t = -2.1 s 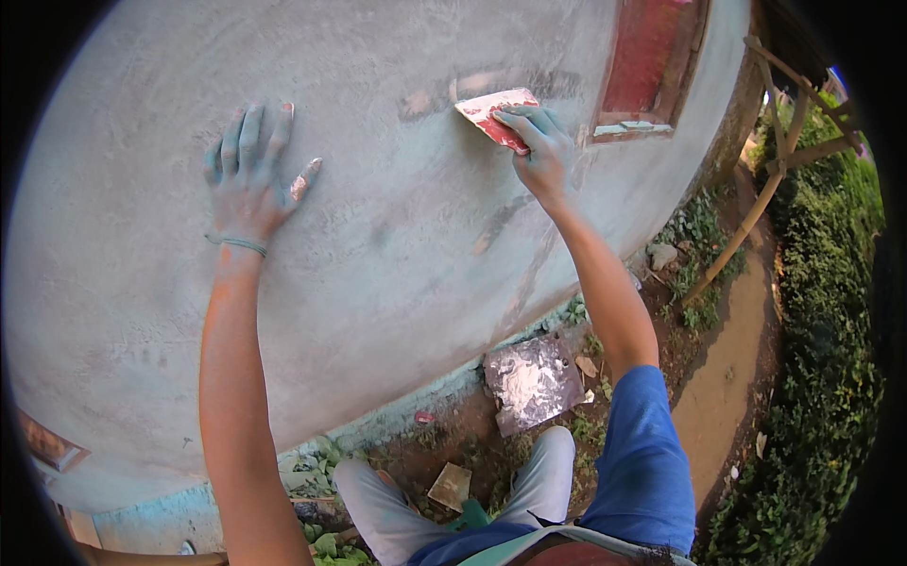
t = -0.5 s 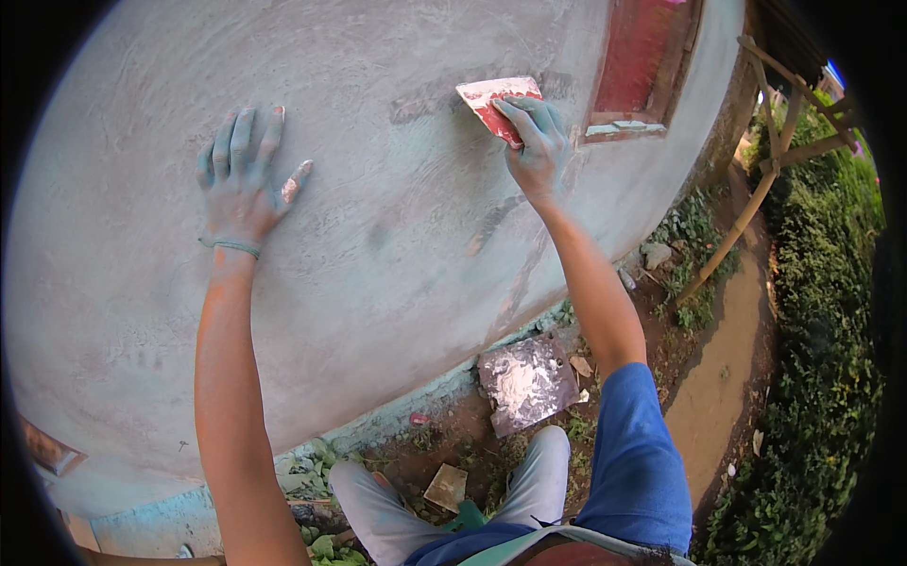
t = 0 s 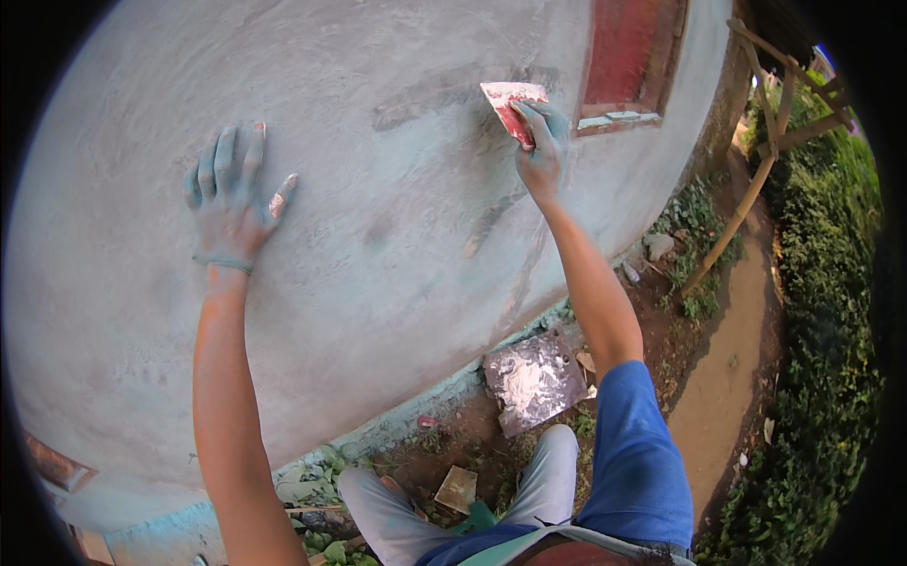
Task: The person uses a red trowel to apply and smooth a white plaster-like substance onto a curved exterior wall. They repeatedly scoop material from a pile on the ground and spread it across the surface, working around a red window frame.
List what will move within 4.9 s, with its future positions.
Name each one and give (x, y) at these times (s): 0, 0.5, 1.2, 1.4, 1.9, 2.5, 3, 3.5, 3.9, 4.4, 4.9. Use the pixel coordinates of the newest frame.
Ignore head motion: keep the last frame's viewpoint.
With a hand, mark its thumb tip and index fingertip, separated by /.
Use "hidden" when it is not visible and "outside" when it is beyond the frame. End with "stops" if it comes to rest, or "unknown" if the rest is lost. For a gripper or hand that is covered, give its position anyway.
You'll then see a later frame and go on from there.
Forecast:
red plastering trowel: (513, 109) (483, 100) (530, 91) (512, 95) (454, 112) (486, 139) (395, 210) (349, 209) (347, 223) (357, 231) (379, 208)
left hand: (291, 177)/(263, 126) (292, 177)/(264, 126) (295, 178)/(267, 125) (298, 176)/(271, 123) (299, 173)/(273, 120) (290, 178)/(268, 128) (147, 305)/(113, 296) (150, 316)/(113, 311) stops
right hand: (515, 129)/(510, 107) (485, 135)/(474, 108) (528, 105)/(529, 86) (511, 110)/(510, 92) (459, 140)/(455, 120) (480, 152)/(480, 144) (425, 233)/(391, 209) (358, 234)/(331, 219) (362, 247)/(327, 230) (384, 247)/(343, 233) (393, 227)/(363, 213)

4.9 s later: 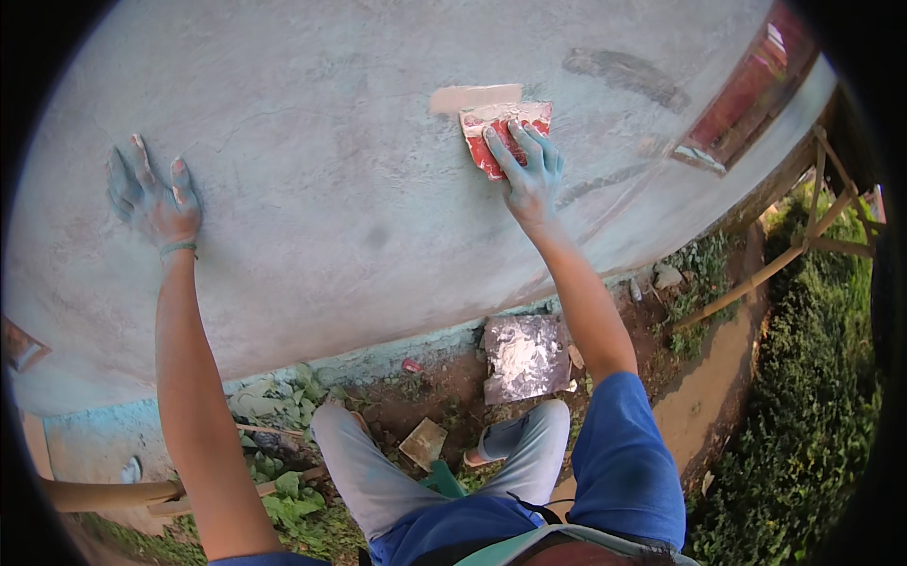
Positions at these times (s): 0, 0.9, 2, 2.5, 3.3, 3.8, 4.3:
red plastering trowel: (503, 134) (534, 112) (515, 150) (474, 138) (429, 144) (420, 145) (410, 138)
right hand: (504, 158)/(488, 132) (534, 142)/(520, 112) (520, 177)/(508, 144) (469, 165)/(460, 134) (424, 176)/(412, 141) (420, 175)/(403, 141) (403, 170)/(386, 137)

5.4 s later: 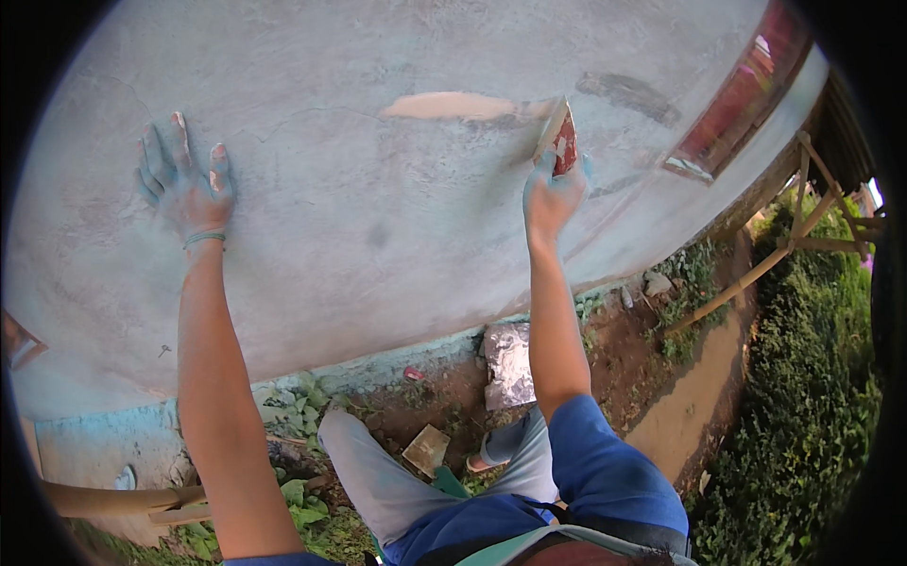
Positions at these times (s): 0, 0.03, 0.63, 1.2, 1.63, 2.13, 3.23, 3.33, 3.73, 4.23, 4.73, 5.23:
red plastering trowel: (560, 137) (551, 135) (452, 125) (383, 144) (390, 130) (391, 120) (370, 130) (358, 141) (346, 146) (345, 146) (387, 135) (402, 120)
left hand: (222, 140)/(179, 111) (223, 139)/(179, 110) (226, 134)/(185, 106) (223, 135)/(181, 107) (218, 146)/(188, 112) (178, 157)/(121, 164) (186, 160)/(125, 166) (185, 161)/(125, 166) (187, 158)/(126, 163) (187, 158)/(126, 165) (185, 161)/(124, 166) (181, 166)/(121, 170)
right hand: (549, 149)/(554, 139) (544, 148)/(550, 137) (444, 163)/(448, 128) (393, 191)/(386, 139) (390, 170)/(373, 125) (395, 165)/(380, 116) (381, 179)/(360, 124) (381, 185)/(356, 132) (355, 183)/(329, 146) (361, 184)/(328, 143) (387, 172)/(367, 138) (400, 158)/(381, 123)

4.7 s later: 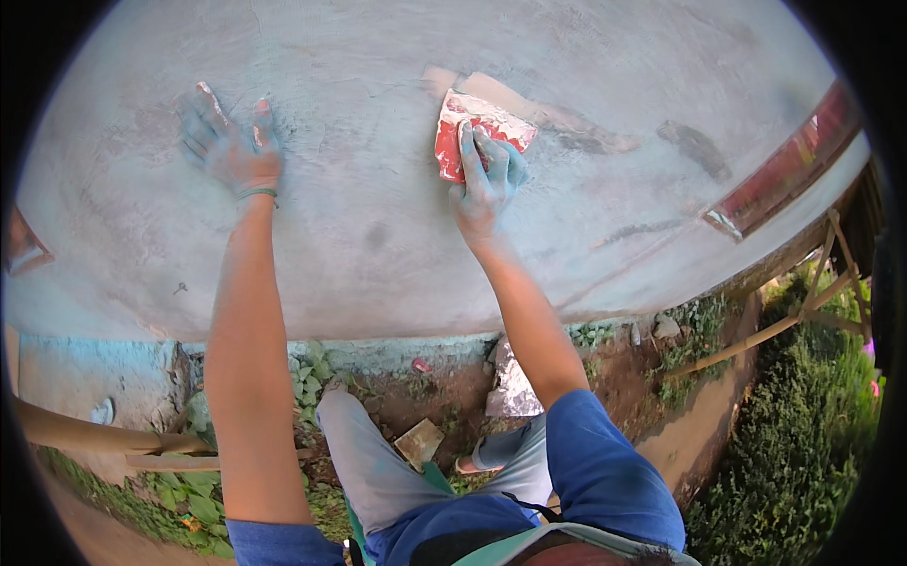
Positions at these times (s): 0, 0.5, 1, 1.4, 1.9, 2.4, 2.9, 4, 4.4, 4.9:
red plastering trowel: (479, 133) (498, 123) (558, 162) (587, 149) (498, 124) (423, 118) (446, 126) (449, 106) (445, 133) (420, 111)
right hand: (467, 168)/(462, 131) (484, 158)/(481, 120) (547, 181)/(556, 163) (571, 162)/(577, 153) (481, 168)/(496, 126) (424, 173)/(426, 124) (436, 158)/(426, 126) (448, 138)/(425, 105) (452, 165)/(422, 133) (422, 142)/(394, 118)

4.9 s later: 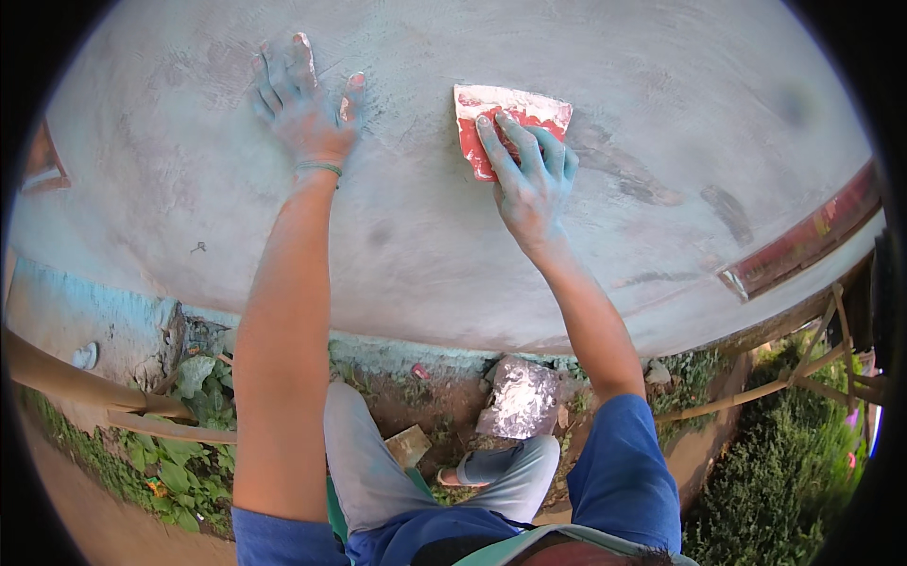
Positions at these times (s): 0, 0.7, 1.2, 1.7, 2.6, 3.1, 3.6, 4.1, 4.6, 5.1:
red plastering trowel: (506, 126) (509, 129) (485, 116) (470, 127) (496, 119) (506, 106) (512, 146) (528, 158) (517, 161) (485, 145)
right hand: (499, 155)/(482, 125) (501, 163)/(486, 129) (476, 150)/(466, 112) (462, 168)/(453, 124) (495, 153)/(474, 118) (511, 144)/(480, 103) (515, 174)/(496, 144) (524, 184)/(514, 153) (512, 190)/(504, 159) (495, 182)/(477, 143)

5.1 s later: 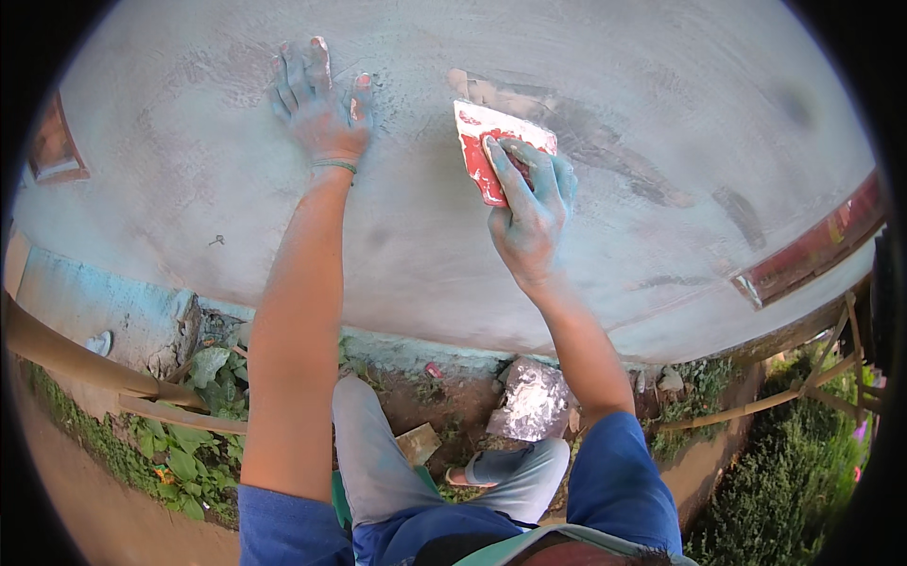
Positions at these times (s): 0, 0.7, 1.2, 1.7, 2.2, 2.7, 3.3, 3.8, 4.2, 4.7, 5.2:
red plastering trowel: (500, 147) (434, 96) (431, 79) (430, 91) (434, 77) (442, 92) (438, 90) (439, 87) (432, 191) (567, 366) (512, 425)
left hand: (364, 76)/(317, 40) (334, 94)/(306, 56) (332, 95)/(303, 56) (334, 95)/(304, 58) (332, 94)/(302, 57) (334, 95)/(302, 58) (332, 95)/(298, 57) (329, 95)/(297, 57) (329, 96)/(298, 59) (312, 115)/(283, 81) (276, 377)/(274, 389)
right hand: (510, 183)/(492, 145) (418, 134)/(409, 93) (432, 126)/(415, 76) (422, 136)/(407, 87) (433, 125)/(417, 71) (435, 146)/(421, 91) (434, 136)/(416, 90) (432, 126)/(412, 90) (438, 230)/(421, 193) (561, 375)/(568, 362) (516, 431)/(521, 419)

